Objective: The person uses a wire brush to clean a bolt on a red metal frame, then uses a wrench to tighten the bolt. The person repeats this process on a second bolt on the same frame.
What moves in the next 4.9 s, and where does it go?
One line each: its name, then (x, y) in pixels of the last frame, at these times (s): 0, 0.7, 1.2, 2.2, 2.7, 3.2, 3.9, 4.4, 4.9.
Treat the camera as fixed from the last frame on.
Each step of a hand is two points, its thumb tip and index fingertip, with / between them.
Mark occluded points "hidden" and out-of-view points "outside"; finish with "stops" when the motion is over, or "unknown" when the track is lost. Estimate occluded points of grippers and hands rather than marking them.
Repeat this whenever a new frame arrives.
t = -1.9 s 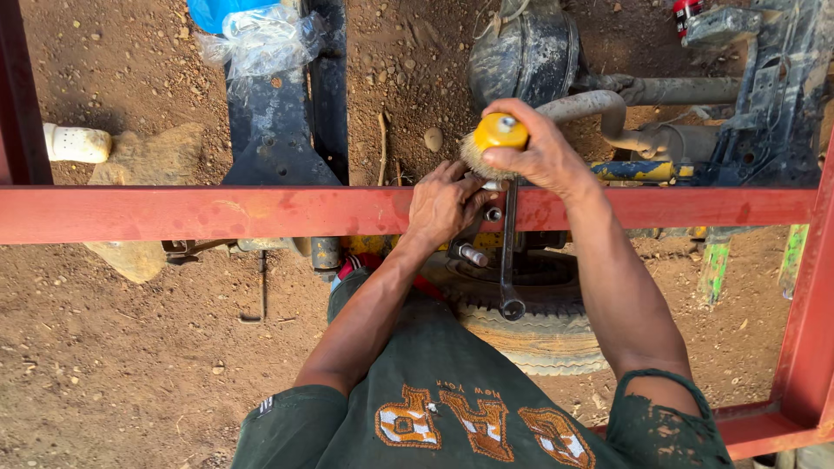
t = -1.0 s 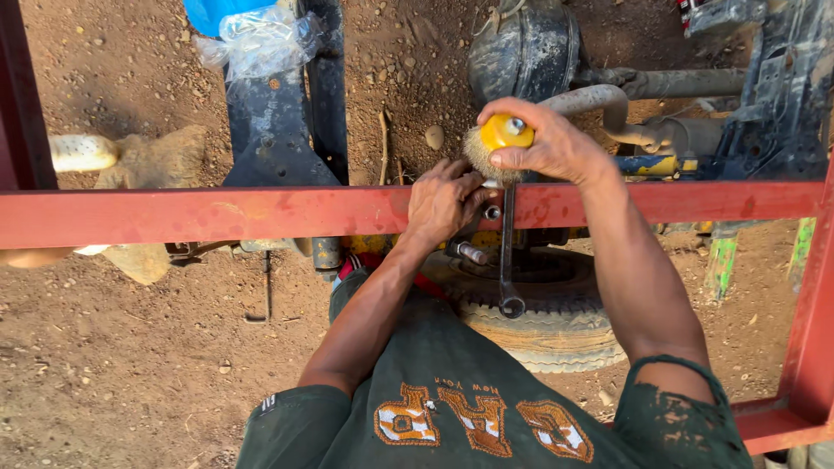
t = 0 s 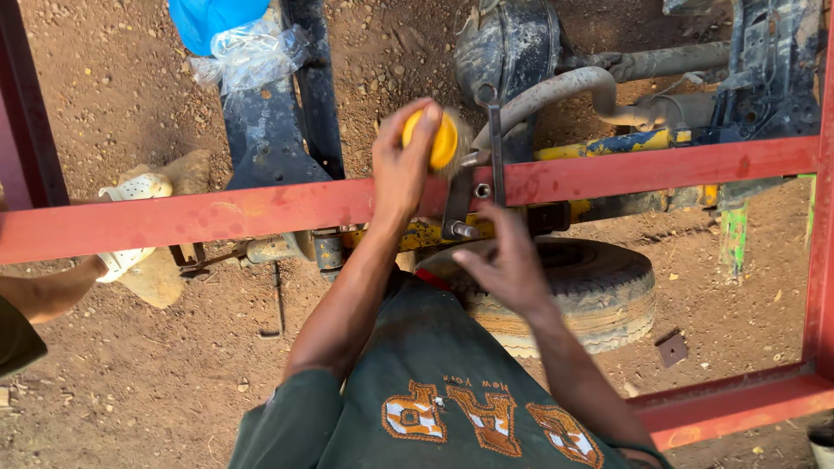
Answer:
yellow wire cup brush: (434, 138) (424, 135) (424, 135) (423, 158) (263, 192) (226, 217) (232, 206) stops
silver hex nut: (482, 190) (482, 190) (482, 190) (482, 190) (482, 190) (472, 190) (462, 140) stops
metal shackle plate with two bolts: (457, 198) (452, 195) (451, 192) (441, 193) (445, 184) (445, 184) (454, 198) (455, 203) (455, 206)
left hand: (434, 114)/(430, 103) (427, 119)/(415, 103) (423, 120)/(411, 109) (435, 185)/(438, 152) (275, 174)/(253, 155) (218, 199)/(203, 191) (456, 167)/(454, 140) (459, 171)/(460, 147) (462, 175)/(462, 147)
right hand: (458, 249)/(481, 204) (440, 225)/(448, 218) (439, 226)/(446, 217) (438, 219)/(440, 211) (476, 226)/(476, 197) (469, 201)/(471, 179) (460, 160)/(459, 129) (468, 169)/(461, 135) (460, 168)/(460, 137)

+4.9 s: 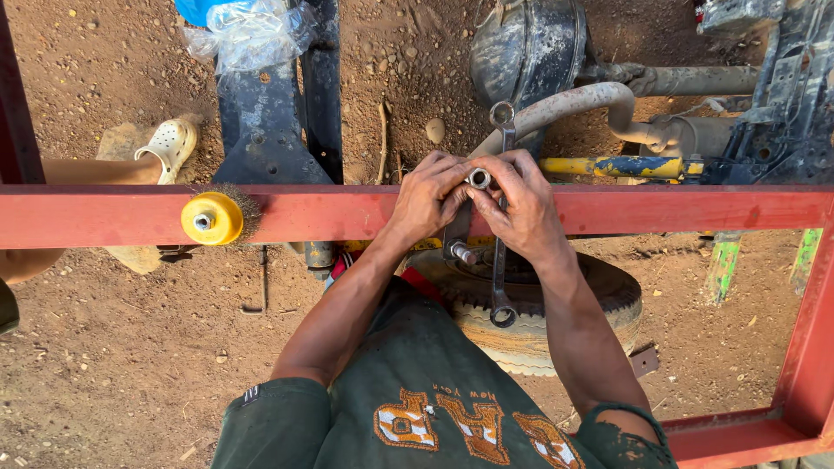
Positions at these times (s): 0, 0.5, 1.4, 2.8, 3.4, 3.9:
right hand: (470, 192)/(474, 161) (472, 194)/(477, 161) (460, 196)/(492, 157) (458, 183)/(481, 171) (467, 193)/(478, 166) (465, 194)/(476, 165)

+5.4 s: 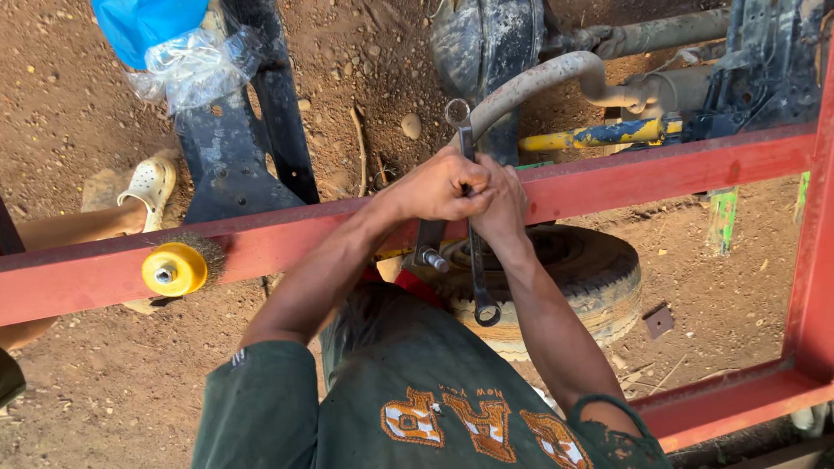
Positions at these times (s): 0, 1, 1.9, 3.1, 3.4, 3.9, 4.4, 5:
double-ended ring wrench: (472, 212) (583, 192) (534, 82) (570, 221) (542, 270) (580, 222) (578, 223) (588, 218)
silver hex nut: (467, 190) (447, 191) (438, 185) (439, 185) (444, 184) (449, 188) (443, 197) (435, 193)
metal shackle plate with two bolts: (433, 231) (421, 237) (416, 236) (419, 235) (422, 236) (423, 239) (415, 245) (413, 246)
left hand: (491, 200)/(464, 192) (476, 198)/(465, 188) (436, 185)/(446, 157) (446, 180)/(453, 170) (453, 181)/(459, 175) (445, 185)/(469, 178) (459, 194)/(481, 141) (476, 203)/(443, 134)
right hand: (463, 185)/(470, 169) (549, 193)/(549, 173) (484, 170)/(481, 139) (492, 211)/(504, 185) (486, 230)/(497, 211) (554, 206)/(552, 182) (538, 218)/(543, 190) (561, 209)/(561, 187)

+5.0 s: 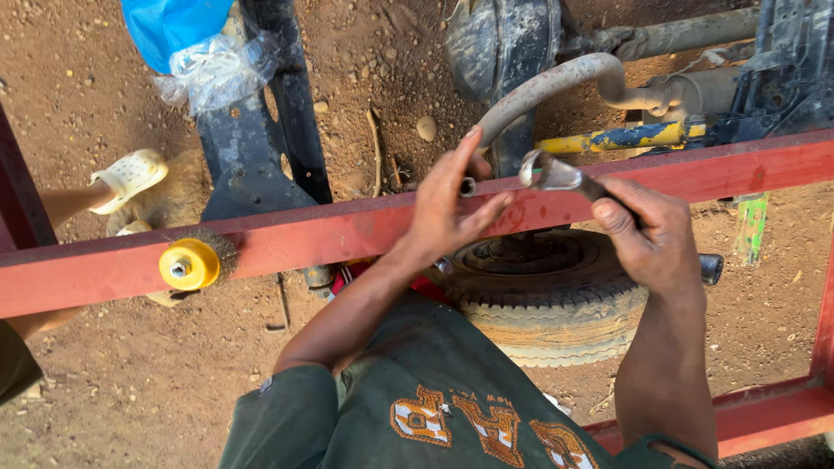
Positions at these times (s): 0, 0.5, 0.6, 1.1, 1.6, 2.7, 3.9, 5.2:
double-ended ring wrench: (622, 216) (615, 224) (612, 226) (612, 229) (620, 233) (611, 233) (549, 90) (592, 261)
left hand: (505, 197)/(476, 127) (496, 194)/(522, 178) (491, 198)/(521, 183) (501, 184)/(519, 170) (513, 204)/(498, 130) (483, 193)/(524, 163) (453, 187)/(458, 145) (488, 190)/(492, 184)
right hand: (594, 206)/(594, 184) (589, 217)/(589, 196) (588, 220)/(588, 199) (591, 224)/(586, 204) (601, 227)/(593, 208) (596, 224)/(591, 205) (498, 174)/(498, 144) (521, 225)/(531, 217)

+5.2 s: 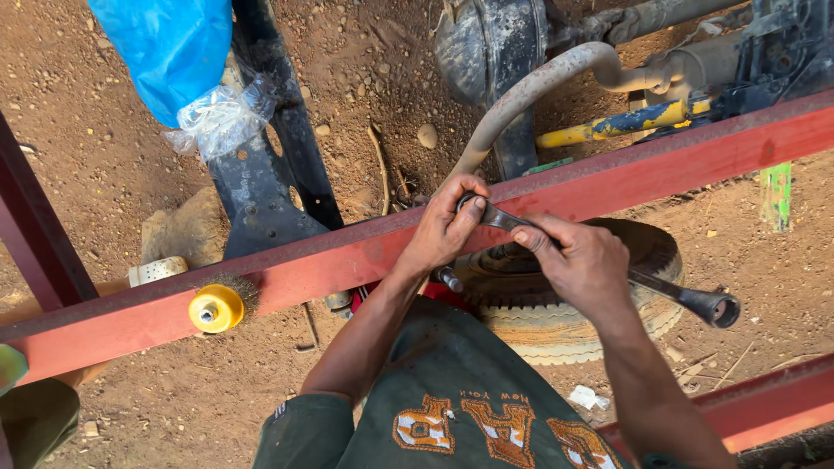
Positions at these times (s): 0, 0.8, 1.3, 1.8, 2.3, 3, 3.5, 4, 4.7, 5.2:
double-ended ring wrench: (594, 259) (565, 283) (489, 310) (495, 303) (564, 265) (600, 228) (565, 87) (559, 94) (531, 293) (557, 268)
silver hex nut: (469, 203) hidden hidden (486, 180) (476, 188) (462, 198) (465, 197) (462, 199) (468, 193) (473, 187)
metal shackle plate with two bolts: (447, 249) (448, 243) (455, 236) (453, 224) (447, 239) (440, 240) (443, 240) (441, 246) (452, 238) (446, 232)
left hand: (480, 203)/(483, 195) (477, 165)/(481, 195) (524, 179)/(486, 200) (470, 133)/(508, 184) (507, 173)/(516, 150) (446, 197)/(461, 153) (468, 198)/(470, 155) (462, 196)/(469, 169) (488, 189)/(499, 183) (468, 171)/(493, 176)
right hand: (517, 234)/(527, 222) (569, 304)/(549, 262) (477, 342)/(472, 310) (494, 326)/(478, 315) (564, 289)/(548, 283) (591, 240)/(600, 234) (562, 111)/(577, 77) (563, 121)/(581, 86) (538, 310)/(529, 332) (563, 289)/(550, 306)

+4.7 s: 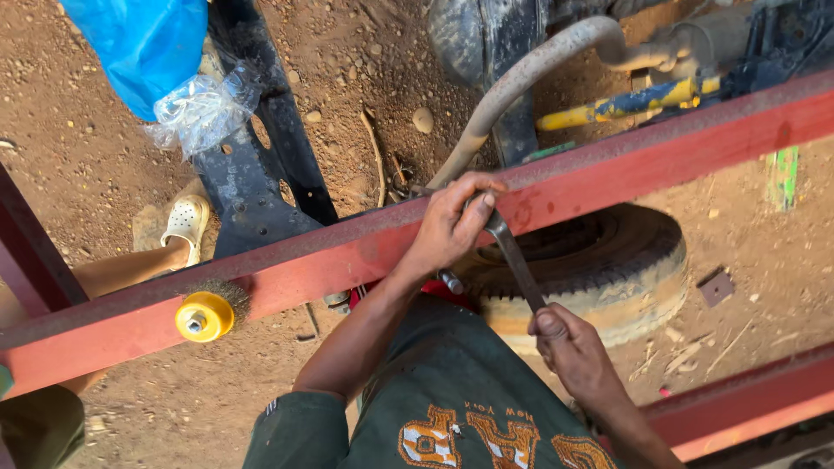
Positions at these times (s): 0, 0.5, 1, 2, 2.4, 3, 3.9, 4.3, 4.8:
double-ended ring wrench: (537, 302) (565, 283) (545, 262) (528, 221) (521, 228) stops
silver hex nut: (466, 205) (471, 200) (463, 210) (464, 209) (460, 214) (431, 213) (515, 200) (477, 180) (461, 193)
metal shackle plate with two bolts: (451, 251) (444, 250) (439, 260) (442, 255) (437, 259) (425, 269) (427, 260) (429, 238) (434, 242)
left hand: (488, 197)/(499, 189) (463, 186)/(492, 184) (488, 207)/(493, 189) (472, 228)/(475, 192) (462, 236)/(478, 206) (416, 210)/(435, 196) (472, 211)/(463, 189) (456, 204)/(455, 176) (453, 202)/(449, 177)
right hand: (546, 317)/(537, 338) (571, 300)/(558, 316) (550, 276)/(537, 290) (521, 227)/(537, 214) (546, 228)/(572, 205) (455, 255)/(463, 213) (510, 217)/(517, 180) (476, 197)/(474, 168) (460, 204)/(456, 177)

